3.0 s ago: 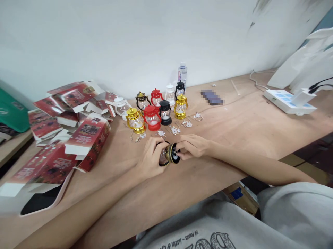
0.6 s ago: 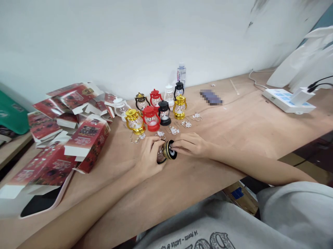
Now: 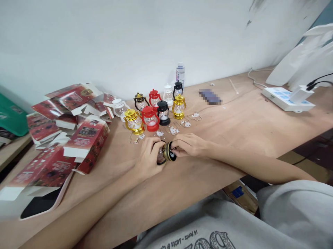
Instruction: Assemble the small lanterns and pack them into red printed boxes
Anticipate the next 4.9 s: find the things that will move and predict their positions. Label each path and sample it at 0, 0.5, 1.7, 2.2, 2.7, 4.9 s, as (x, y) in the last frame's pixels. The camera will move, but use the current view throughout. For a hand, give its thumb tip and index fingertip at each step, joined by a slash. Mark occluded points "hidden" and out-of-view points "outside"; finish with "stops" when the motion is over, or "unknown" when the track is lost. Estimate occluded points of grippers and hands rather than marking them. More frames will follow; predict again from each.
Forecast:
bronze mini lantern: (165, 153) (166, 153) (164, 149) (164, 150) (155, 141) (162, 148)
left hand: (165, 155)/(167, 146) (167, 155)/(167, 146) (163, 152)/(163, 143) (163, 152)/(163, 143) (153, 142)/(160, 134) (171, 156)/(167, 143)
right hand: (174, 149)/(174, 148) (175, 148)/(176, 149) (178, 140)/(178, 140) (193, 115)/(194, 116) (177, 122)/(174, 129) (165, 147)/(171, 151)

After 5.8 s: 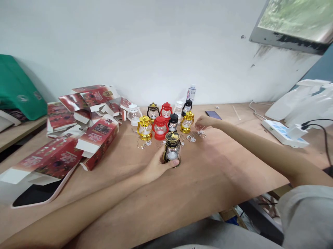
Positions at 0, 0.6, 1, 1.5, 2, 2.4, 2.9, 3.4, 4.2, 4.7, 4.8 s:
bronze mini lantern: (172, 149) (176, 154) (211, 114) (198, 118) stops
gold mini lantern: (145, 129) (145, 129) (145, 129) (145, 129) (145, 129) (143, 132) (142, 126) (168, 137) (173, 158) (177, 147) (177, 147)
left hand: (180, 161)/(176, 149) (182, 167)/(180, 150) (180, 181)/(188, 165) (176, 171)/(181, 156) (176, 170)/(182, 156) (176, 170)/(181, 156) (175, 170)/(180, 156) (174, 160)/(171, 140) (177, 174)/(176, 153) (146, 138)/(146, 134) (144, 139)/(142, 137)
right hand: (196, 126)/(197, 129) (175, 160)/(166, 146) (207, 114)/(210, 107) (195, 118)/(197, 112) (189, 107)/(190, 93) (147, 128)/(132, 126) (152, 113)/(145, 118) (174, 149)/(172, 142) (169, 178)/(161, 162) (167, 163)/(166, 150) (166, 163)/(166, 150)

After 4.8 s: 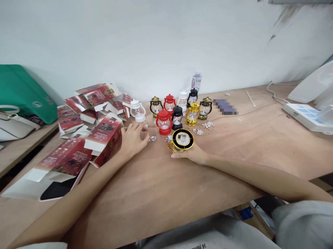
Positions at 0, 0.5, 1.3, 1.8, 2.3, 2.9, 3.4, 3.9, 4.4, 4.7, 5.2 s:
gold mini lantern: (182, 141) (179, 147) (179, 146) (179, 147) (175, 154) (175, 160) (174, 152) (177, 140) (176, 142) stops
silver button battery: hidden hidden hidden (143, 140) (149, 140) (164, 157) (198, 208) (209, 204) (218, 201) (204, 181) (176, 142)
left hand: (148, 135)/(146, 133) (149, 142)/(148, 141) (142, 142)/(142, 143) (144, 140)/(142, 141) (150, 140)/(148, 142) (161, 157)/(160, 157) (162, 165)/(165, 162) (210, 212)/(217, 204) (221, 206)/(215, 201) (213, 195)/(208, 196) (174, 140)/(173, 145)
right hand: (171, 159)/(171, 145) (171, 163)/(168, 145) (171, 163)/(168, 144) (171, 163)/(167, 145) (171, 166)/(168, 151) (172, 166)/(169, 156) (170, 165)/(167, 150) (170, 158)/(169, 147) stops

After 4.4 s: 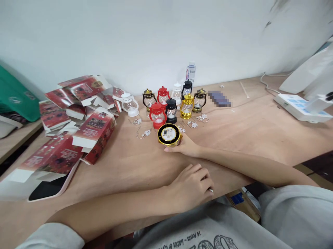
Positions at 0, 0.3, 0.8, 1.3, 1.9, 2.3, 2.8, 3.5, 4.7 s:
gold mini lantern: (170, 136) (169, 137) (171, 138) (171, 140) (171, 143) stops
silver button battery: (211, 190) (197, 172) (168, 135) (169, 139) hidden hidden hidden hidden hidden
silver button battery: hidden hidden hidden hidden hidden (144, 132) (161, 120) (170, 141) hidden
left hand: (214, 194)/(208, 189) (205, 185)/(201, 185) (167, 133)/(165, 138) (169, 137)/(169, 139) (141, 134)/(142, 135) (140, 135)/(141, 137) (154, 121)/(155, 120) (170, 134)/(169, 135) unknown

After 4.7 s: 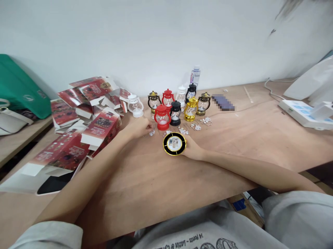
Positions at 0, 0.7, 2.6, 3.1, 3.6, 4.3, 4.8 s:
gold mini lantern: (174, 144) (175, 145) hidden (180, 135) (179, 137) stops

